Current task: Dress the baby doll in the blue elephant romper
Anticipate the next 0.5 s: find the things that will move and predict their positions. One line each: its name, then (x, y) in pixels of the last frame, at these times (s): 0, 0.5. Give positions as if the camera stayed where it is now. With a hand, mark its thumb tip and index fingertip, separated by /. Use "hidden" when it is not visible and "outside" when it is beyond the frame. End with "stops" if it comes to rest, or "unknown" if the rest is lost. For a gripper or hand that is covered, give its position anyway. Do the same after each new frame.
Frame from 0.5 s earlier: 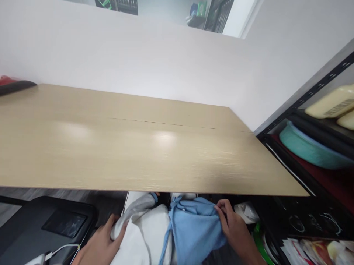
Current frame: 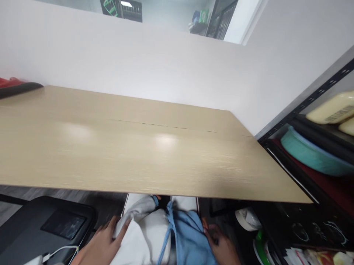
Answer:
right hand: (206, 227)/(207, 229) (192, 223)/(195, 218)

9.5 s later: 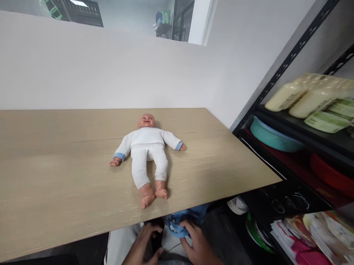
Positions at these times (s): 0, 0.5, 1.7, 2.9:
blue elephant romper: (183, 222) (180, 252) (169, 245) (144, 218)
left hand: (158, 253)/(162, 237) (168, 250)/(169, 241) (154, 209)/(169, 233) (122, 193)/(124, 171)
right hand: (184, 240)/(177, 232) (185, 231)/(177, 238) (157, 197)/(152, 195) (157, 250)/(154, 205)

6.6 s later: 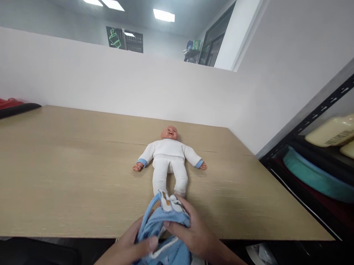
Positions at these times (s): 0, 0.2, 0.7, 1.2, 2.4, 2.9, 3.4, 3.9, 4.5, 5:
blue elephant romper: (166, 232) (162, 230) (162, 223) (159, 216) (167, 208) (182, 208) (184, 210) (181, 217) (188, 214) (192, 212)
left hand: (158, 241)/(168, 220) (160, 224)/(163, 212) (155, 220)/(158, 209) (154, 209)/(156, 193) (144, 196)/(150, 186) (181, 204)/(183, 186) (181, 203)/(187, 191) (183, 203)/(190, 198) (184, 201)/(192, 196) (188, 213)/(189, 206)
right hand: (161, 232)/(160, 202) (159, 219)/(160, 198) (171, 230)/(168, 201) (169, 220)/(163, 193) (177, 205)/(177, 195) (180, 198)/(183, 188) (191, 198)/(185, 189) (184, 242)/(182, 201) (185, 228)/(187, 197) (197, 223)/(196, 207)

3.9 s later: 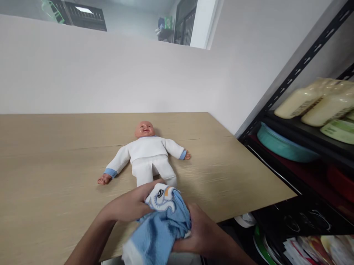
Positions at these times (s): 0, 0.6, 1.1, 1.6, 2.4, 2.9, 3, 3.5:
blue elephant romper: (162, 225) (172, 216) (176, 212) (181, 211) (175, 214) (166, 201) (166, 199) (157, 202)
left hand: (163, 209)/(172, 199) (166, 203)/(175, 195) (171, 217)/(172, 207) (179, 215)/(176, 209) (165, 215)/(171, 201) (161, 202)/(165, 194) (163, 201)/(163, 199) (145, 213)/(144, 189)
right hand: (168, 252)/(164, 205) (169, 235)/(171, 197) (183, 222)/(181, 204) (192, 216)/(189, 201) (176, 228)/(180, 204) (177, 207)/(173, 192) (177, 203)/(173, 192) (179, 203)/(172, 194)

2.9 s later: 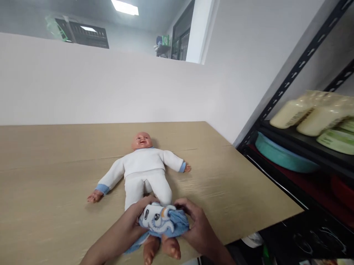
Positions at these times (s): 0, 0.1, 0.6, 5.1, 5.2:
blue elephant romper: (162, 222) (163, 220) (152, 224) (151, 188) (152, 188)
left hand: (156, 224)/(162, 213) (159, 223)/(159, 220) (139, 238)/(138, 209) (128, 166)/(132, 165) (128, 165)/(131, 163)

